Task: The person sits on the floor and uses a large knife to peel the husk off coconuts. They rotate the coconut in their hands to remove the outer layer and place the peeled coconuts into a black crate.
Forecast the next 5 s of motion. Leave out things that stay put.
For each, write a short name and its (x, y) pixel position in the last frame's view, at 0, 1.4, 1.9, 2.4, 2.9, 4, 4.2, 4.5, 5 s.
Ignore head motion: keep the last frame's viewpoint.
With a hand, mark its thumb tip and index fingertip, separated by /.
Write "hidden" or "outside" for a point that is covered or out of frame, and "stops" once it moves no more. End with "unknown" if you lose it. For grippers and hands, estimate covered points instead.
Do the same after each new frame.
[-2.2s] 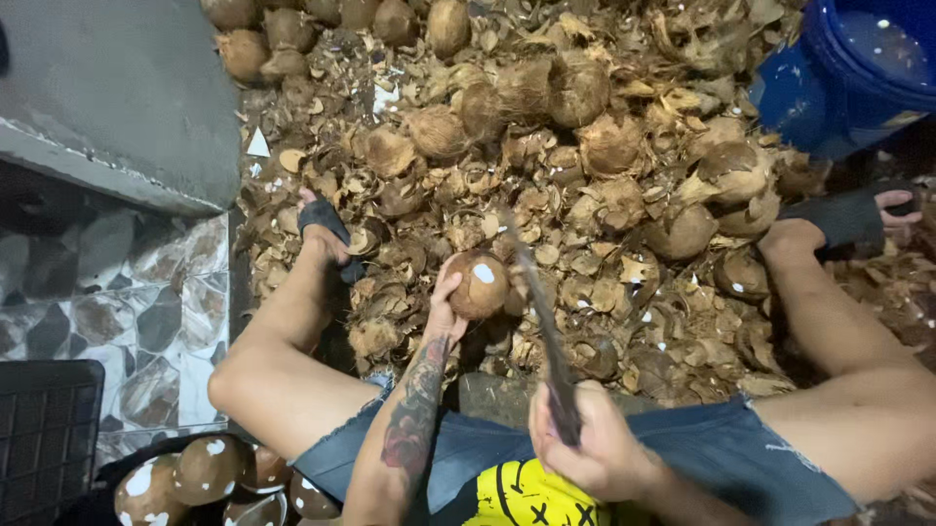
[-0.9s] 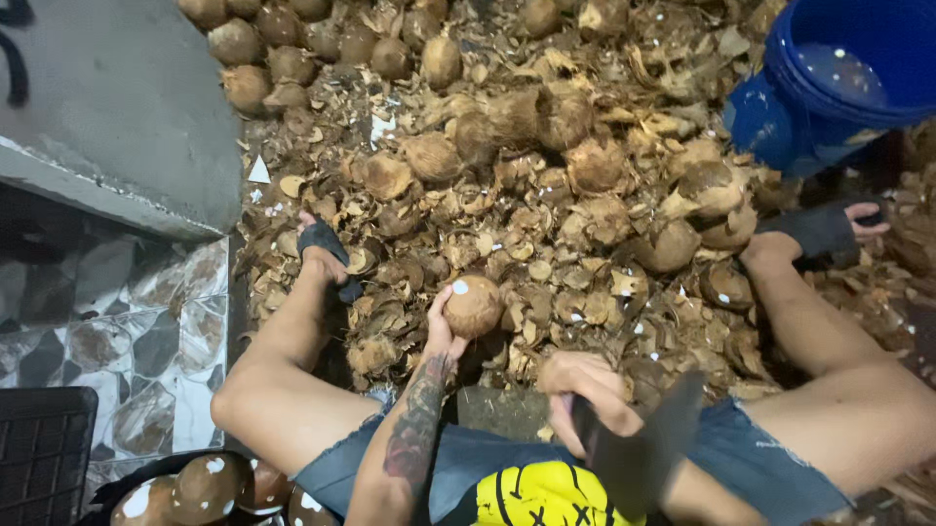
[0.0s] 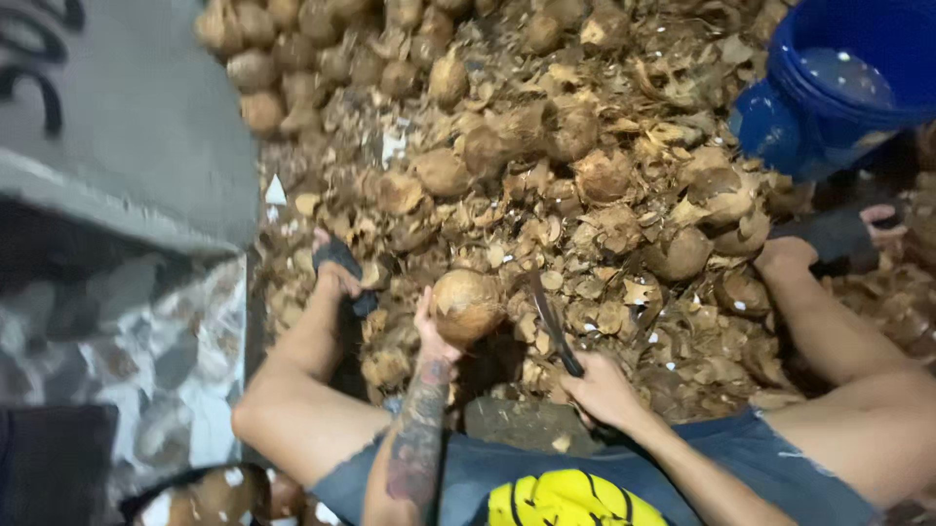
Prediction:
large knife: (556, 333) (677, 427) (538, 365) (563, 334) (557, 370) (522, 344) (528, 366) (653, 416) (617, 260)
left hand: (430, 291)/(466, 287) (449, 307)/(475, 301) (446, 304)/(469, 294) (433, 288)/(458, 271) (457, 299)/(470, 290) (440, 290)/(467, 276) (423, 292)/(457, 277) (448, 293)/(466, 286) (452, 288)/(477, 282)
right hand: (566, 391)/(563, 386) (565, 400)/(568, 407) (545, 450)/(554, 451) (562, 402)/(571, 409) (575, 403)/(577, 404) (550, 410)/(549, 401) (545, 426)/(550, 426) (552, 385)/(546, 376) (559, 368)/(562, 366)

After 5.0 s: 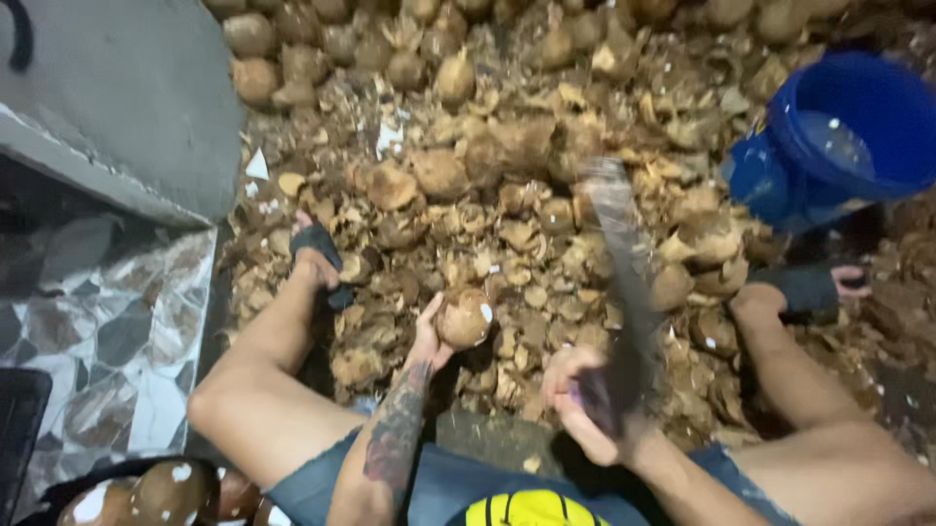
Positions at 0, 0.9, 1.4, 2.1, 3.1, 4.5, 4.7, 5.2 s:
large knife: (626, 307) (529, 391) (530, 362) (657, 271) (846, 185) (832, 207) (819, 203) (853, 214)
brown coconut: (464, 317) (477, 334) (474, 327) (486, 271) (825, 96) (837, 121) stops
left hand: (441, 304)/(465, 301) (454, 313)/(475, 307) (449, 312)/(470, 307) (468, 274)/(474, 261) (864, 52)/(840, 89) (880, 124)/(835, 103) (881, 130)/(838, 106) (858, 126)/(841, 106)
right hand: (555, 407)/(558, 405) (538, 432)/(542, 443) (552, 412)/(557, 426) (641, 346)/(643, 348) (800, 217)/(796, 221) (789, 217)/(781, 223) (778, 211)/(773, 216) (808, 224)/(804, 230)

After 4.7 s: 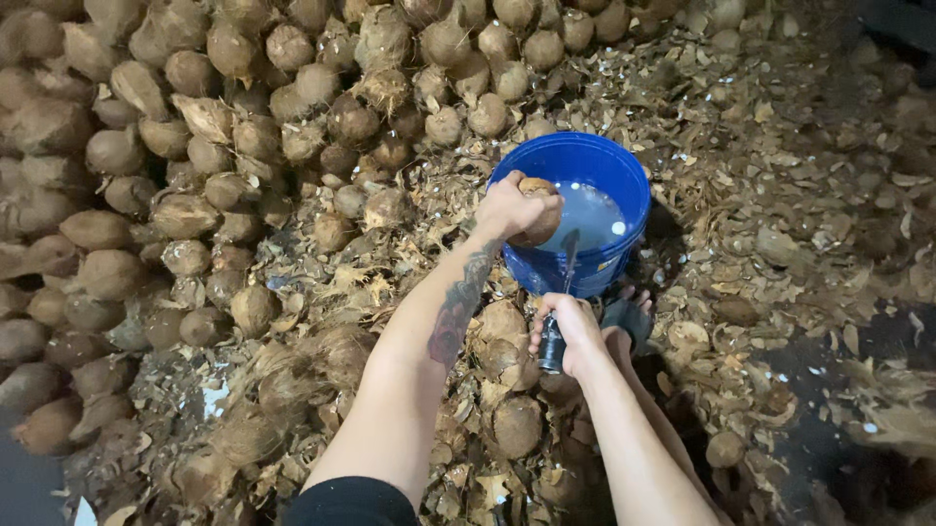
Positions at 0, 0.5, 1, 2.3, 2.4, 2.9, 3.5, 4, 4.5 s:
large knife: (563, 292) (597, 286) (605, 296) outside outside outside outside outside outside
brown coconut: (535, 210) (533, 212) (519, 209) outside outside outside outside outside outside
left hand: (567, 205)/(533, 191) (550, 207)/(534, 191) (535, 191)/(509, 187) outside outside outside outside stops
right hand: (535, 319)/(536, 324) (569, 314)/(570, 320) (580, 326)/(583, 328) outside outside outside outside outside outside

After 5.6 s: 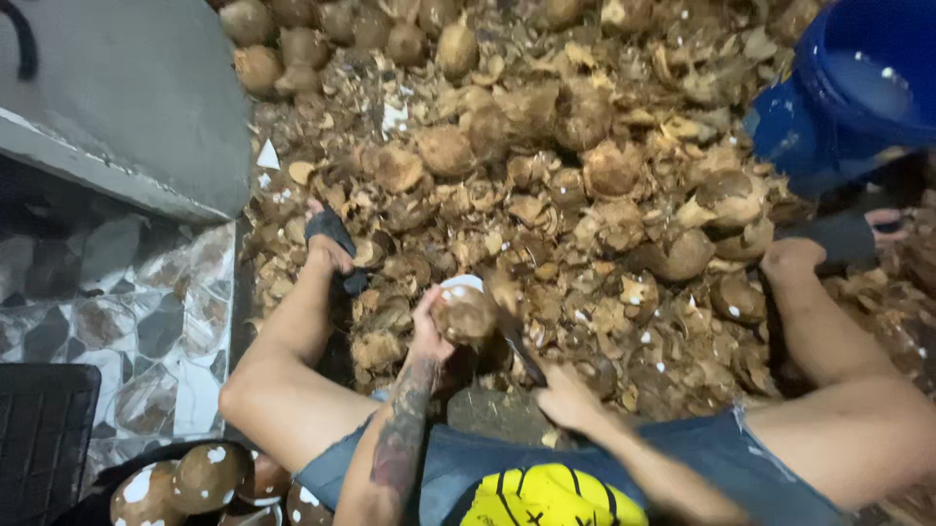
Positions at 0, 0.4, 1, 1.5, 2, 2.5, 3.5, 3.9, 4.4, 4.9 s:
large knife: (522, 351) (608, 316) (587, 301) (538, 309) (549, 325) (546, 355) (523, 346) (558, 318) (543, 309) (561, 343)
brown coconut: (464, 310) (475, 307) (460, 301) (463, 304) (465, 314) (461, 304) (465, 305) (452, 292) (451, 300) (455, 303)
left hand: (440, 292)/(464, 286) (455, 295)/(474, 289) (427, 280)/(461, 279) (434, 284)/(465, 286) (424, 288)/(474, 278) (428, 289)/(462, 275) (432, 282)/(462, 279) (418, 281)/(451, 270) (413, 284)/(465, 274) (425, 281)/(461, 284)
right hand: (552, 404)/(536, 356) (550, 394)/(561, 402) (555, 391)/(563, 391) (547, 372)/(552, 378) (550, 362)/(556, 394) (557, 402)/(554, 404) (539, 403)/(532, 399) (522, 457)/(529, 441) (553, 384)/(554, 386) (551, 389)/(552, 389)

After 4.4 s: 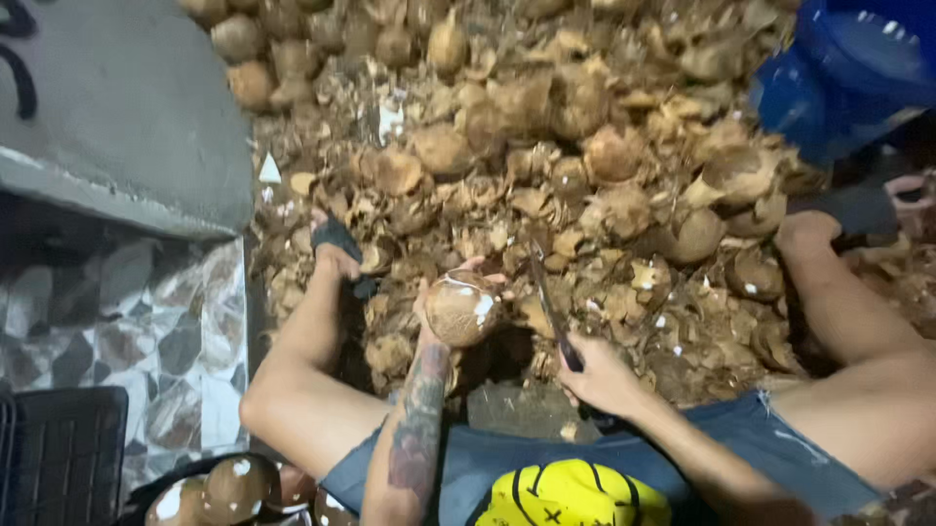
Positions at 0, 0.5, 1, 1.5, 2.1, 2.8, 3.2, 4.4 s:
large knife: (554, 314) (574, 348) (533, 359) (607, 437) (550, 354) (595, 324) (579, 396) (577, 397)
left hand: (424, 293)/(476, 282) (436, 290)/(471, 291) (442, 288)/(472, 294) (445, 299)/(473, 293) (420, 291)/(456, 272) (421, 291)/(472, 280) (456, 292)/(477, 294) (452, 291)/(480, 291)
right hand: (568, 390)/(569, 393) (566, 396)/(567, 395) (559, 414)/(560, 414) (582, 461)/(571, 434) (537, 421)/(545, 410) (581, 413)/(600, 420) (573, 392)/(574, 410) (569, 398)/(574, 397)

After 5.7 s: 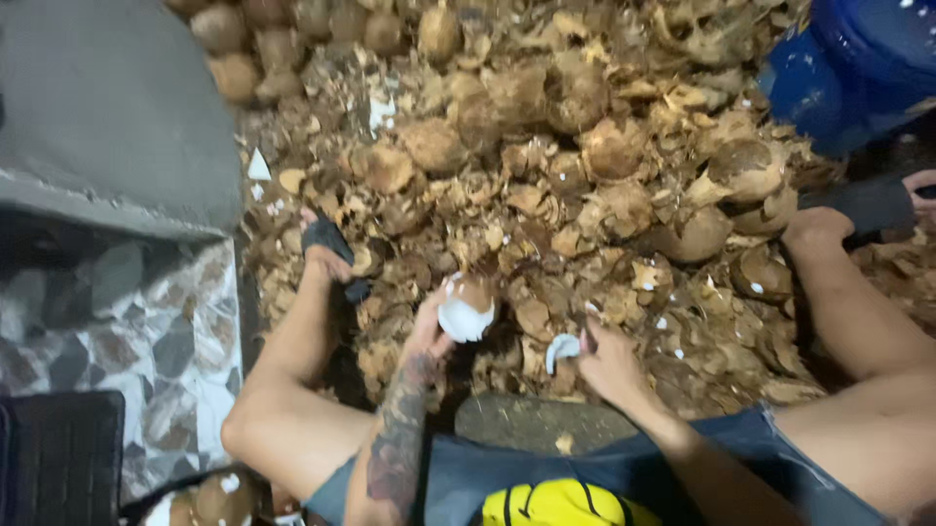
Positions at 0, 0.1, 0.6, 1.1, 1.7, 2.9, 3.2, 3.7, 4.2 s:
large knife: (588, 339) (601, 313) (622, 379) (632, 390) (623, 394) (509, 359) (525, 368) (507, 371) (492, 380)
brown coconut: (467, 307) (469, 319) (453, 315) hidden hidden (444, 346) stops
small coconut shell piece: hidden hidden hidden (499, 244) (531, 245) (509, 334) (511, 342) (499, 349) (485, 350)
left hand: (455, 291)/(466, 283) (460, 290)/(463, 286) (441, 292)/(425, 299) (517, 237)/(501, 251) (534, 236)/(536, 228) (503, 319)/(501, 337) (509, 333)/(505, 344) (498, 333)/(500, 348) (485, 334)/(483, 348)
right hand: (583, 370)/(582, 369) (588, 360)/(589, 365) (602, 424)/(595, 424) (626, 421)/(619, 413) (629, 421)/(627, 395) (536, 408)/(528, 375) (526, 403)/(521, 388) (515, 408)/(510, 389) (504, 419)/(498, 396)

